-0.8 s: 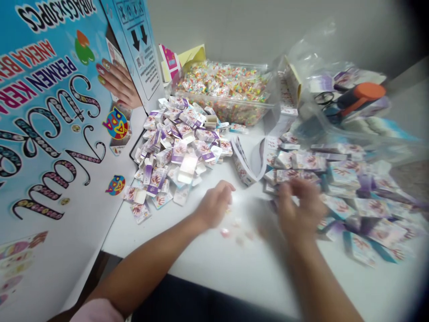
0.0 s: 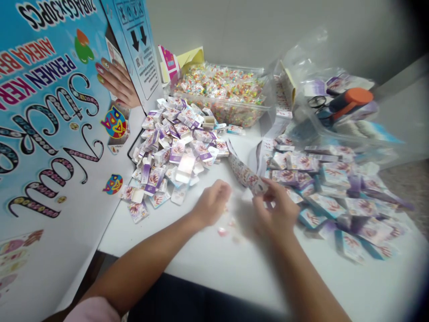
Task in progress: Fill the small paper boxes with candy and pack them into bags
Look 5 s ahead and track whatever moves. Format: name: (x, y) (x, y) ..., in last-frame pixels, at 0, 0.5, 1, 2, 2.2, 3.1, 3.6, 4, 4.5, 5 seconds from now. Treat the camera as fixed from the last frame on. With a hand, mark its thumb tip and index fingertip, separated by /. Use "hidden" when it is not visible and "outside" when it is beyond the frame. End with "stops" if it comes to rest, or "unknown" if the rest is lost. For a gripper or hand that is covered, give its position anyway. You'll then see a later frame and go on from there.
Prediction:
nail sticker sheet: (249, 178) (256, 208) (238, 205) (247, 197) (239, 196) (231, 198) (244, 194) (232, 196) (228, 196) (237, 192)
left hand: (229, 187)/(231, 194) (239, 200)/(240, 185) (242, 203)/(241, 199) (239, 205)/(241, 205) (238, 207)/(237, 206) (240, 203)/(228, 200) (239, 214)/(236, 192) (235, 205)/(231, 199) (225, 199)/(227, 195) (192, 167)/(175, 154)
right hand: (254, 191)/(255, 178) (280, 202)/(272, 196) (254, 198)/(246, 189) (255, 191)/(250, 188) (244, 194)/(240, 192) (238, 202)/(231, 199) (246, 200)/(238, 201) (224, 211)/(223, 204) (225, 206)/(223, 203) (235, 202)/(232, 201)

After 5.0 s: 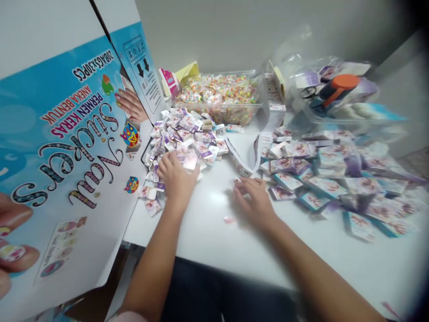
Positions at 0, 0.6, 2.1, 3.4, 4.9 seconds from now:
nail sticker sheet: (238, 182) (248, 182) (250, 181) hidden hidden
small purple and white paper box: (190, 162) (229, 171) (242, 192) (239, 183) (232, 190)
left hand: (196, 165)/(180, 155) (239, 178)/(226, 165) (254, 203)/(250, 191) (240, 194)/(244, 185) (223, 165)/(239, 182)
right hand: (236, 192)/(234, 191) (253, 180)/(255, 181) (253, 182)/(256, 179) (238, 192)/(232, 190) (236, 188)/(233, 187)

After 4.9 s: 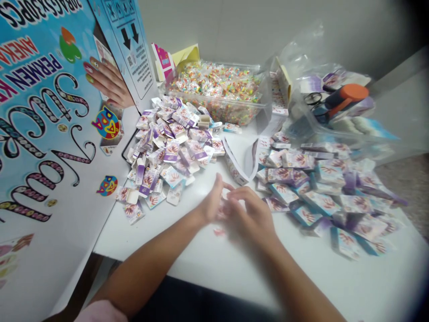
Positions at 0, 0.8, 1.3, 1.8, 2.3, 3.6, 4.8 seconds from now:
nail sticker sheet: hidden hidden hidden (238, 174) (267, 196) (240, 194) (247, 191)
left hand: (218, 171)/(233, 191) (214, 173)/(230, 190) (213, 173)/(227, 186) (218, 175)/(229, 188) (246, 205)/(244, 189) (240, 193)/(239, 195) (221, 177)/(216, 182)

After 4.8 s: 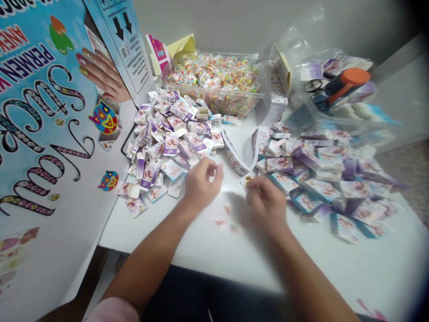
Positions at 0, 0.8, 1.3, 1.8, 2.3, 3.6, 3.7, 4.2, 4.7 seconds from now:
nail sticker sheet: (247, 181) (229, 189) (250, 182) (259, 180) (247, 183) hidden hidden hidden hidden
small blue and white paper box: (172, 169) (189, 165) (217, 178) (230, 183) (227, 187) (232, 191) (231, 190) (224, 186) (235, 188)
left hand: (221, 167)/(217, 173) (202, 169)/(190, 153) (236, 204)/(230, 174) (224, 188)/(227, 187) (247, 198)/(224, 172) (234, 200)/(233, 195) (233, 199)/(236, 191) (235, 196)/(231, 185) (241, 197)/(234, 189)
right hand: (251, 187)/(246, 187) (228, 205)/(230, 209) (246, 181)/(253, 179) (267, 174)/(268, 174) (253, 180)/(254, 178) (234, 186)/(233, 172) (233, 189)/(225, 174) (224, 195)/(220, 177) (236, 186)/(234, 178)

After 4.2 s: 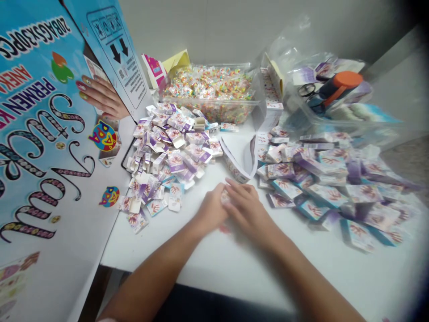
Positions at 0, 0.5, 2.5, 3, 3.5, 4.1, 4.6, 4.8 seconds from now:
small blue and white paper box: (225, 197) (236, 199) (226, 195) (223, 204) (226, 204) (229, 199) (229, 199) (226, 194)
left hand: (237, 206)/(232, 195) (242, 208)/(236, 199) (227, 190)/(229, 197) (215, 177)/(232, 194) (219, 181)/(235, 195) (225, 185)/(234, 197) (220, 182)/(232, 192) (217, 181)/(233, 192)
right hand: (225, 206)/(220, 187) (237, 197)/(234, 188) (233, 202)/(232, 194) (233, 201)/(230, 197) (232, 196)/(234, 198) (234, 202)/(230, 204) (228, 205)/(224, 194) (227, 206)/(219, 198)

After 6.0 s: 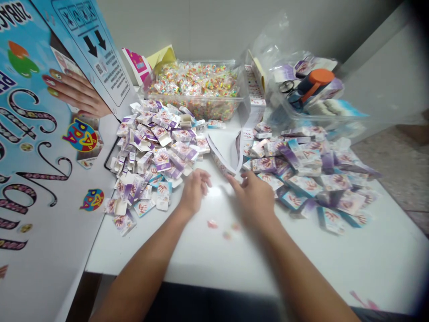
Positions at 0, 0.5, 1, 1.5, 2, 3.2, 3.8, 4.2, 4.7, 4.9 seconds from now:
nail sticker sheet: (225, 167) (227, 194) (225, 190) (217, 187) (226, 190) (215, 201) (211, 206) (219, 198) (258, 178) (254, 178)
small blue and white paper box: (163, 195) (163, 195) (163, 195) (163, 195) (163, 195) hidden (162, 189) (164, 186) (228, 176) (236, 186)
pink wrapped candy: (212, 224) (212, 224) (212, 224) (212, 224) (212, 224) (212, 224) (212, 220) (232, 203) (260, 180) (256, 181)
left hand: (194, 170)/(209, 178) (205, 180)/(206, 171) (225, 191)/(225, 193) (221, 189)/(216, 183) (225, 198)/(226, 200) (181, 171)/(178, 176) (172, 187)/(158, 185) (176, 190)/(159, 171) (226, 188)/(217, 183) (232, 201)/(223, 198)
right hand: (230, 176)/(239, 179) (235, 200)/(235, 205) (245, 182)/(249, 171) (228, 199)/(219, 188) (234, 187)/(232, 185) (224, 212)/(211, 213) (214, 220)/(217, 225) (225, 200)/(217, 197) (264, 176)/(265, 170) (260, 177)/(261, 173)

